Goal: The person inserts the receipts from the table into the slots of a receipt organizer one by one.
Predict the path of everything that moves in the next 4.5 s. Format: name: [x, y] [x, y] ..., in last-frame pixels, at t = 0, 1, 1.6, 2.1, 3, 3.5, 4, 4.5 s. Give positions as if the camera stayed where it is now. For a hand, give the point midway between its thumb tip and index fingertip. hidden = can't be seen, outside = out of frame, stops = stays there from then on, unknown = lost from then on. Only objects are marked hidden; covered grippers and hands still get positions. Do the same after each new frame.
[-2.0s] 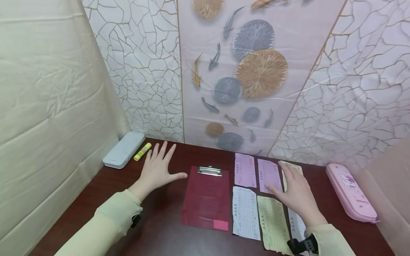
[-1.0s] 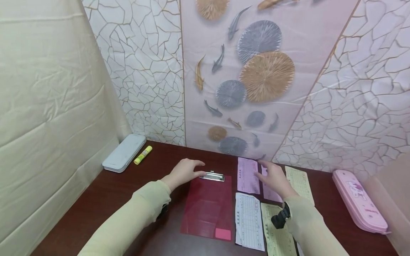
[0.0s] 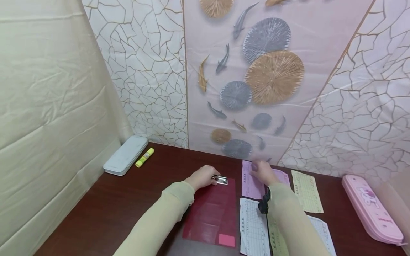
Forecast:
pink receipt: [252, 180] [251, 182] [249, 177] [255, 174] [226, 195] [218, 193] [218, 190] [217, 188]
right hand: [254, 167] [257, 167] [262, 162] [275, 169] [246, 193] [233, 191] [231, 187] [230, 184]

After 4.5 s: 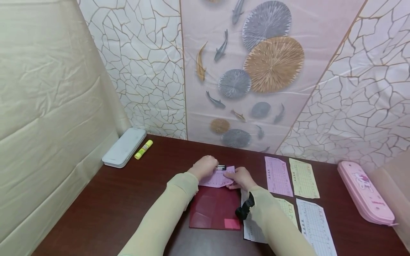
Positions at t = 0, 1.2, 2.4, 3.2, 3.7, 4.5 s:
pink receipt: [279, 176] [279, 176] [277, 175] [274, 174] [271, 175] [266, 167]
right hand: [229, 175] [235, 175] [274, 160] [277, 160] [279, 162] [283, 159]

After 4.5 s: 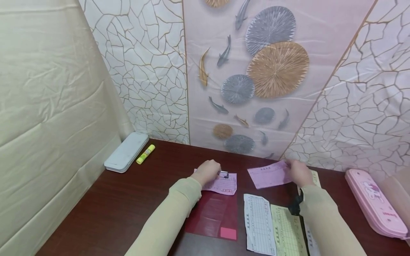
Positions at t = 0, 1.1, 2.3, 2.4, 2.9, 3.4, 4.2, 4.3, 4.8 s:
pink receipt: [270, 174] [268, 173] [230, 194] [228, 195] [220, 192] [217, 189] stops
right hand: [287, 166] [290, 171] [252, 189] [250, 190] [238, 189] [233, 187] stops

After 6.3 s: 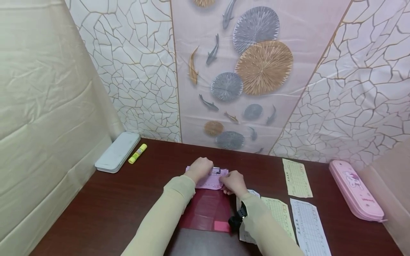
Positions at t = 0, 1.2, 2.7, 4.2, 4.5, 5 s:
yellow receipt: [297, 178] [297, 178] [292, 180] [280, 175] [279, 173] [278, 172]
right hand: [225, 181] [266, 171] [299, 168] stops

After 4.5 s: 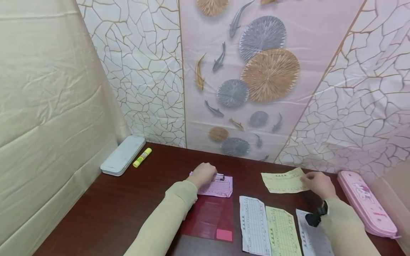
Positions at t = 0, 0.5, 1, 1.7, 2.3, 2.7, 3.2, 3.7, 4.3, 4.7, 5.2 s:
yellow receipt: [285, 181] [283, 180] [275, 176] [252, 184] [234, 189] [226, 190] [218, 192] [215, 191] stops
right hand: [306, 178] [306, 178] [296, 178] [273, 184] [255, 189] [248, 191] [236, 192] [230, 192] [226, 190] stops

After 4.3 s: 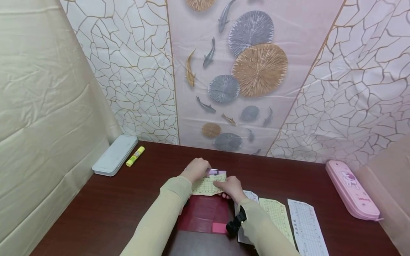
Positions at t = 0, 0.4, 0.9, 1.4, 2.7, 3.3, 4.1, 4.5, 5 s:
white receipt: [251, 197] [251, 197] [251, 197] [251, 197] [251, 197] [251, 221] [246, 219] [243, 215] [240, 209]
right hand: [220, 185] [220, 185] [220, 183] [220, 183] [248, 189] [249, 192] [250, 191] [255, 190] [258, 189]

